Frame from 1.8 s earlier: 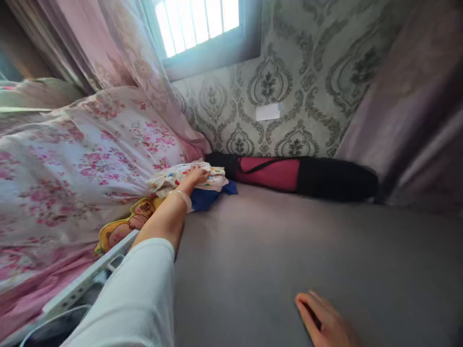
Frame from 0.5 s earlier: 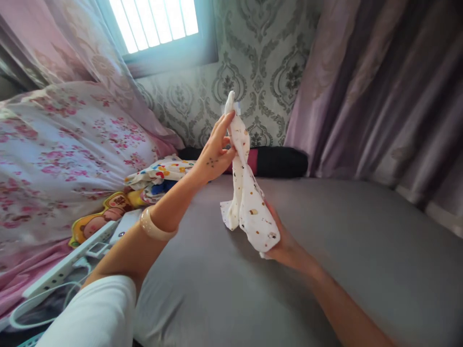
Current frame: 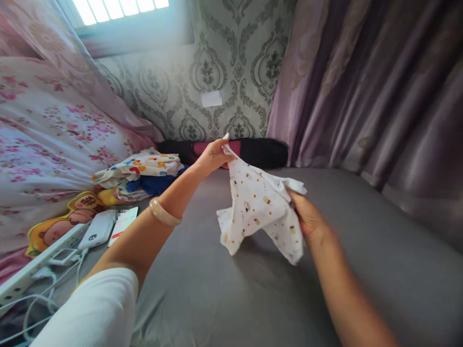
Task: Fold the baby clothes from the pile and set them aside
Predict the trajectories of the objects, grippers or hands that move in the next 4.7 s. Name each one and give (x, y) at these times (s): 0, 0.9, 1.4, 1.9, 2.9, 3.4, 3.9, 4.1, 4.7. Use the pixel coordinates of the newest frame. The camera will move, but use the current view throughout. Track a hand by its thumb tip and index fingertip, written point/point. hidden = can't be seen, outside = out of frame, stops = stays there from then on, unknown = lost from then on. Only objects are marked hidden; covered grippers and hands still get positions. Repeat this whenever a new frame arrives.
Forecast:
white baby shirt with hippo print: (257, 202) (257, 225) (254, 238) (256, 238) (256, 245) (253, 230) (249, 183) (244, 200) (248, 200)
left hand: (235, 157)/(232, 141) (215, 199)/(208, 196) (210, 202)/(212, 201) (235, 210)/(234, 211) (227, 233)/(226, 230) (227, 194)/(225, 199) (212, 154)/(214, 157) (215, 160)/(216, 163) (215, 163)/(215, 165)
right hand: (277, 187)/(269, 190) (253, 231)/(242, 233) (269, 207)/(263, 209) (270, 209)/(270, 211) (276, 243)/(274, 239) (287, 195)/(283, 198) (287, 153)/(284, 157) (284, 157)/(282, 161) (290, 180)/(295, 184)

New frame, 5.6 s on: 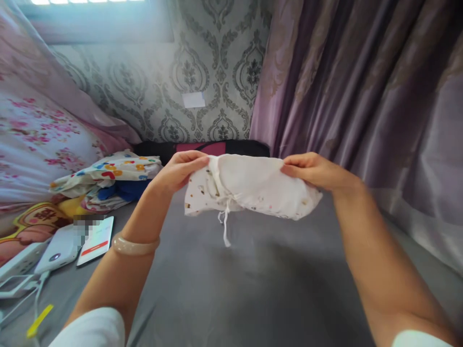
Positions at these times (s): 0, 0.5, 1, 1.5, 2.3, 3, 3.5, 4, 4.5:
white baby shirt with hippo print: (247, 185) (241, 192) (245, 193) (243, 190) (243, 186) (249, 214) (242, 241) (241, 234) (239, 222)
left hand: (210, 160)/(211, 163) (210, 165)/(210, 169) (209, 171)/(209, 174) (208, 167)/(209, 171) (216, 163)/(215, 165) (189, 181)/(196, 173) (217, 202)/(214, 206) (217, 201)/(216, 204) (217, 195)/(214, 196)
right hand: (280, 168)/(277, 174) (273, 160)/(272, 167) (277, 171)/(273, 177) (277, 171)/(273, 177) (275, 160)/(273, 165) (302, 177)/(295, 181) (263, 201)/(265, 205) (261, 200)/(261, 204) (257, 196)/(259, 197)

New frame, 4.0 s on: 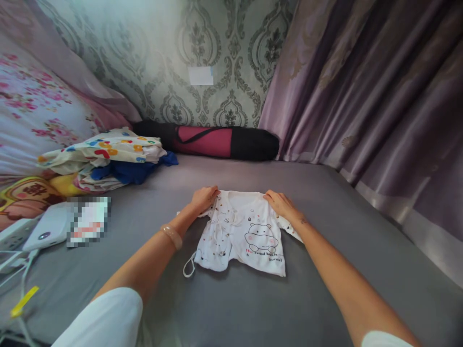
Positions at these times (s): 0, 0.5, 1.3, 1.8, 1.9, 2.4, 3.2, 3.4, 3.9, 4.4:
white baby shirt with hippo print: (241, 229) (240, 216) stops
left hand: (219, 192)/(217, 195) (219, 185)/(216, 187) (214, 217)/(217, 211) (232, 245)/(234, 241) (231, 245)/(233, 239) (229, 244)/(224, 239) (218, 220)/(218, 224) (224, 214)/(223, 219) (247, 235)/(248, 240) (261, 263)/(258, 256)
right hand: (266, 196)/(265, 199) (261, 190)/(264, 191) (300, 206)/(301, 212) (296, 216)/(302, 220) (301, 211)/(305, 213) (301, 206)/(300, 205) (240, 216)/(240, 218) (245, 207)/(244, 210) (243, 210)/(241, 211) (237, 220)/(234, 222)

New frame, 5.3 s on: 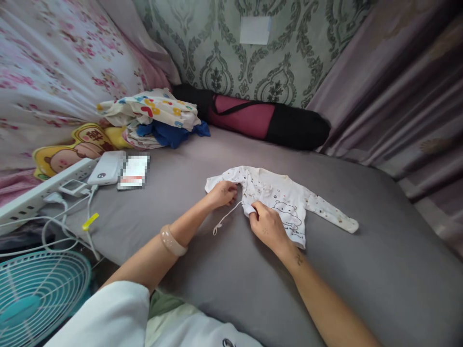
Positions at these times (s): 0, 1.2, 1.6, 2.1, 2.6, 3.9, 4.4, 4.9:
left hand: (236, 193)/(240, 193) (232, 178)/(231, 174) (253, 175)/(258, 177) (257, 183)/(263, 185) (262, 179)/(265, 175) (265, 188)/(267, 188) (259, 189)/(265, 188) (254, 179)/(256, 183)
right hand: (256, 212)/(250, 212) (233, 220)/(233, 219) (274, 183)/(269, 186) (274, 188)/(269, 186) (280, 183)/(276, 178) (276, 186)/(274, 191) (268, 192)/(263, 190) (276, 189)/(272, 188)

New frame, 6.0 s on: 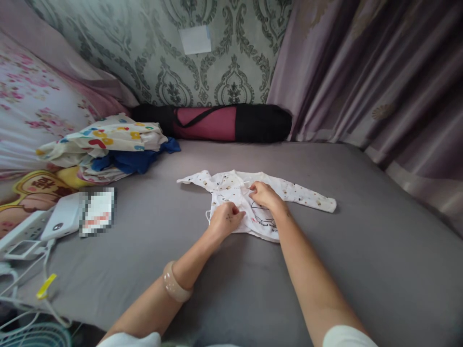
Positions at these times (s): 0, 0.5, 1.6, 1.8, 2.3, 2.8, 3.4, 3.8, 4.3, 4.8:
white baby shirt with hippo print: (245, 204) (244, 205) (245, 203) (245, 204) (250, 207) (245, 205) (248, 199) (252, 196) (248, 202) (246, 203)
left hand: (243, 214)/(239, 218) (244, 216)/(242, 218) (247, 235)/(248, 227) (246, 232)/(248, 230) (222, 203)/(223, 206) (215, 237)/(214, 221) (215, 203)/(218, 204) (219, 202)/(221, 197) (210, 219)/(215, 226) (222, 233)/(232, 236)
right hand: (251, 195)/(250, 190) (251, 195)/(250, 190) (269, 208)/(265, 207) (277, 240)/(274, 231) (289, 243)/(278, 241) (279, 241)/(271, 235) (280, 209)/(272, 209) (283, 202)/(277, 203) (281, 223)/(278, 228) (250, 236)/(243, 231)

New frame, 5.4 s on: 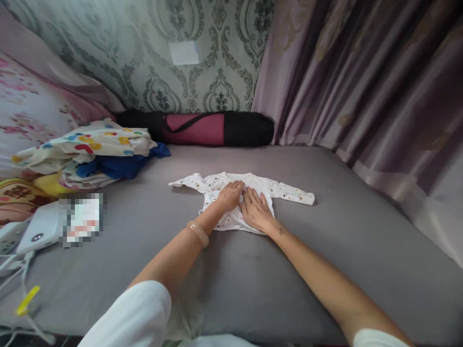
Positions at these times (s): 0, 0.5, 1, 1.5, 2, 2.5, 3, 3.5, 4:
left hand: (239, 195)/(246, 185) (235, 181)/(239, 176) (177, 181)/(173, 184) (181, 185)/(177, 184) (177, 177)/(175, 177) unknown
right hand: (242, 205)/(244, 192) (246, 223)/(239, 220) (216, 180)/(211, 181) (215, 180)/(212, 179) (213, 180)/(211, 178) (208, 181)/(211, 178) (205, 184)/(209, 174) (209, 186)/(209, 179) (208, 183)/(208, 175)

